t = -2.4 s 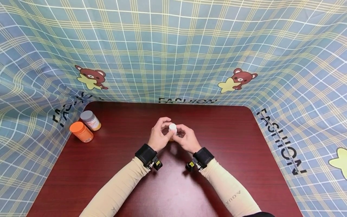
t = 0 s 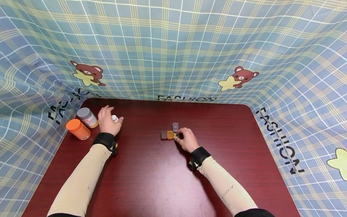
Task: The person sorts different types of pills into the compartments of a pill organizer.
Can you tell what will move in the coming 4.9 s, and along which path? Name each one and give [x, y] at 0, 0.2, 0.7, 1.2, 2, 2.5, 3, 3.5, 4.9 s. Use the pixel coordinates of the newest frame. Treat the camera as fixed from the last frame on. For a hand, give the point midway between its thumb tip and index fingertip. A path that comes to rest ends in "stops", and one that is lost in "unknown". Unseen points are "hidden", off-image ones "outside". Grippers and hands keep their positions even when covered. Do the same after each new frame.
left hand: [118, 113] [135, 113] [167, 129] [171, 137] [170, 140] [170, 138] [170, 139] [169, 139] [166, 139]
right hand: [176, 136] [176, 137] [176, 137] [176, 137] [177, 127] [178, 132] [177, 137] [174, 139] [172, 134]

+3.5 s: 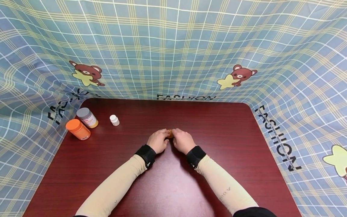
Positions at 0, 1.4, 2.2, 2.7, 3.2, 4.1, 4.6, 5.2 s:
left hand: [169, 137] [165, 137] [166, 138] [166, 138] [166, 138] [129, 115] [76, 112] [71, 124]
right hand: [174, 138] [171, 133] [173, 127] [173, 130] [175, 135] [173, 139] stops

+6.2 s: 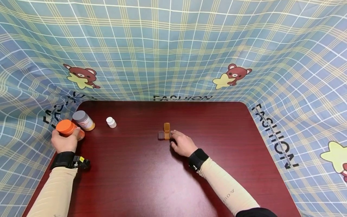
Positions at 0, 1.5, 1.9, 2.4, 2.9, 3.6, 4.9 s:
orange pill bottle: [73, 131] [154, 119] [164, 124] [166, 124] [167, 127] stops
orange bottle cap: [65, 127] [151, 112] [161, 117] [165, 118] [166, 120] [162, 121] [165, 121]
left hand: [70, 127] [154, 115] [165, 120] [168, 122] [165, 118] stops
right hand: [171, 141] [165, 126] [165, 124] [166, 124] [166, 126] stops

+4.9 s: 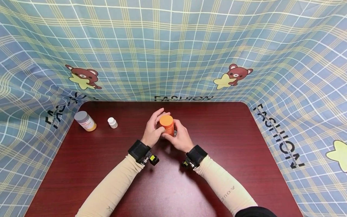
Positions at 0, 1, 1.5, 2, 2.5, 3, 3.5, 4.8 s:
orange bottle cap: [166, 121] [165, 120] [163, 121] [164, 121] [164, 119] [163, 119] [164, 119] [142, 118]
left hand: [164, 118] [162, 119] [163, 119] [162, 119] [163, 121] [162, 119] [160, 117] [144, 118]

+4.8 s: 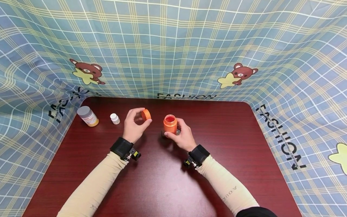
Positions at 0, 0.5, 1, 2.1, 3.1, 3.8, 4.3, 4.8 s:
orange pill bottle: [170, 125] [171, 125] [171, 124] [181, 126] [181, 128] [179, 127] [178, 127] [175, 126]
orange bottle cap: [146, 115] [134, 130] [132, 133] stops
left hand: [147, 115] [136, 128] [133, 129] [157, 132] [168, 139] stops
right hand: [169, 127] [169, 127] [170, 126] [181, 126] [183, 128] [182, 126] [181, 125] [176, 124]

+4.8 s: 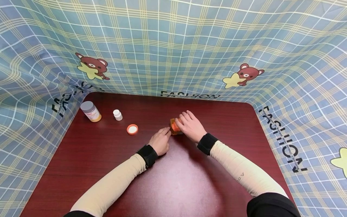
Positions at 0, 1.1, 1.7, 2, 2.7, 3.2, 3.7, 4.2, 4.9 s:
orange pill bottle: [179, 125] [179, 121] [179, 124] [186, 120] [184, 120] stops
left hand: [168, 138] [168, 138] [169, 137] [169, 137] [169, 137] [169, 137] [155, 130] [138, 129] [137, 127]
right hand: [179, 122] [174, 123] [180, 121] [188, 120] [184, 121] stops

